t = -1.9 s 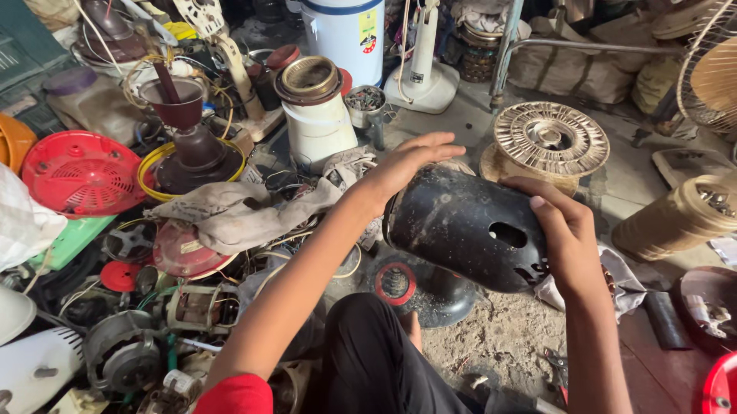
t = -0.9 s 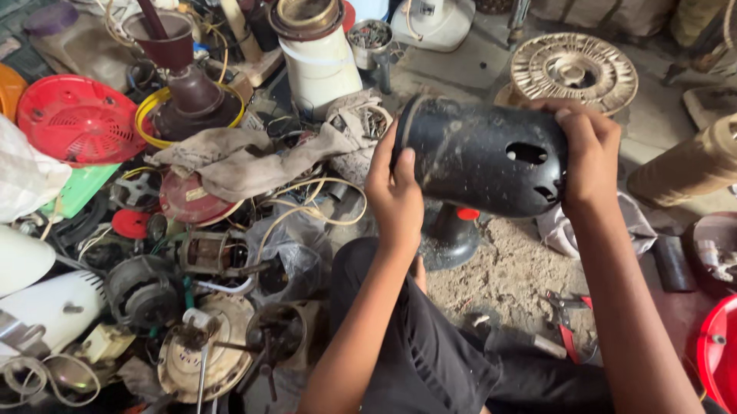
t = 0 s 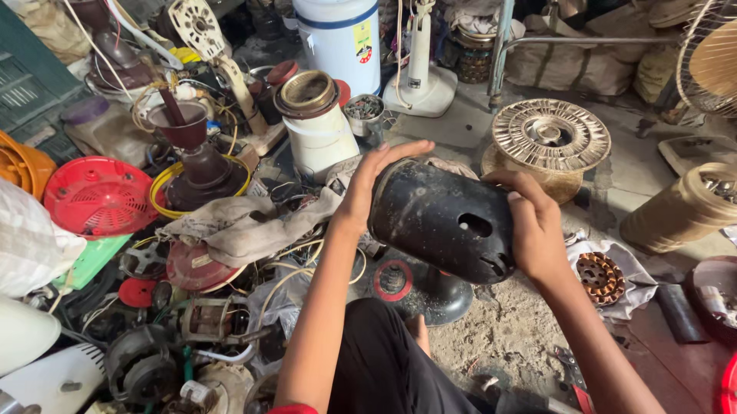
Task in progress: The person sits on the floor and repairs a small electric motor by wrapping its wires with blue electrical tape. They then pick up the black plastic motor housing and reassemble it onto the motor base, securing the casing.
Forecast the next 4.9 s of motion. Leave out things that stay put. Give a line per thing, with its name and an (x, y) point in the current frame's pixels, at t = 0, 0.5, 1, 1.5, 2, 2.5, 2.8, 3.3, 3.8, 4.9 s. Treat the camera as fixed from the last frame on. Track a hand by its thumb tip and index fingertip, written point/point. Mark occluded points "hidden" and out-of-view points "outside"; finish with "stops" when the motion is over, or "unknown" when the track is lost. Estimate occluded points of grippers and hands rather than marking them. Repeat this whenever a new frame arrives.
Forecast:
black fan motor housing with stand: (443, 222) (448, 218) (439, 235) (439, 239) (439, 243) (432, 234) (435, 235) (438, 229) (435, 227) (332, 345)
left hand: (380, 144)/(425, 145) (420, 172)/(433, 149) (403, 168)/(419, 145) (367, 124)/(415, 141) (357, 69)/(391, 68) (333, 75)/(372, 77) (419, 110)/(457, 127) (365, 227)/(349, 204) (362, 219)/(352, 205) (283, 327)/(326, 300)
right hand: (516, 198)/(490, 182) (517, 182)/(494, 167) (517, 181)/(499, 167) (506, 195)/(475, 195) (509, 192)/(474, 193) (499, 202)/(469, 196) (508, 200)/(474, 190) (516, 196)/(491, 190) (524, 180)/(495, 182) outside

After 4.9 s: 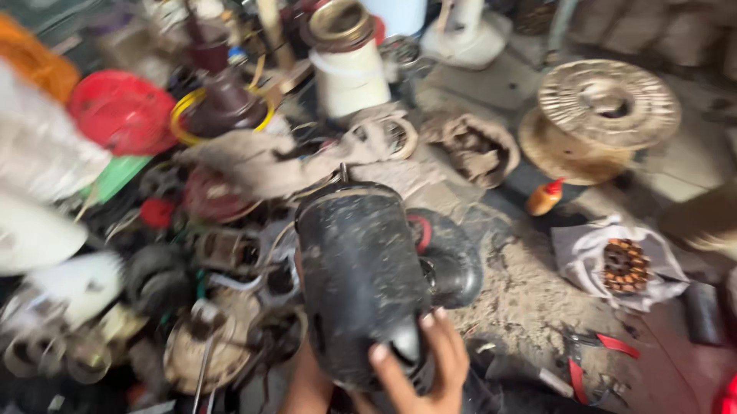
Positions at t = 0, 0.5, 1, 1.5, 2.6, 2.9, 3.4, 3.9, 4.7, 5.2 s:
black fan motor housing with stand: (363, 282) (327, 322) (318, 344) (411, 412) outside outside outside outside (417, 345) (423, 285)
left hand: (316, 261)/(357, 244) (297, 329)/(341, 316) (288, 334)/(334, 318) (338, 339)/(390, 328) outside outside outside outside/(348, 383) (382, 399)/(356, 303) (406, 347)/(356, 251)
right hand: (350, 366)/(376, 342) outside/(285, 402) (339, 410)/(354, 337) outside/(463, 339) outside outside outside outside (457, 395)/(471, 324) (458, 328)/(466, 266)

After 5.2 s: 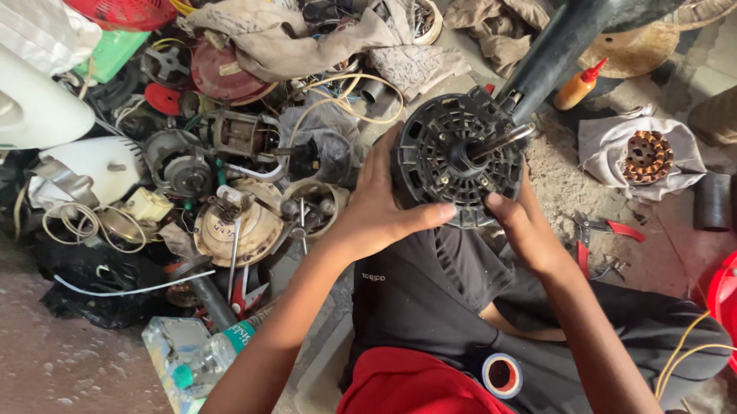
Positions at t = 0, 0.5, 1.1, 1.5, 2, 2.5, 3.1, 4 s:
black fan motor housing with stand: (458, 159) (463, 145) (474, 142) (484, 206) (467, 230) (475, 214) (450, 158) (468, 188)
left hand: (445, 213)/(387, 125) (443, 170)/(405, 102) (480, 160)/(431, 102) (494, 221)/(447, 148) (450, 206)/(440, 184) (439, 198)/(429, 179) (447, 173)/(403, 134) (456, 151)/(464, 125)
right hand: (493, 199)/(499, 145) (503, 156)/(524, 128) (513, 125)/(522, 129) (549, 220)/(540, 195) (534, 211)/(532, 195) (530, 199)/(530, 187) (502, 148)/(505, 146) (488, 136)/(479, 136)

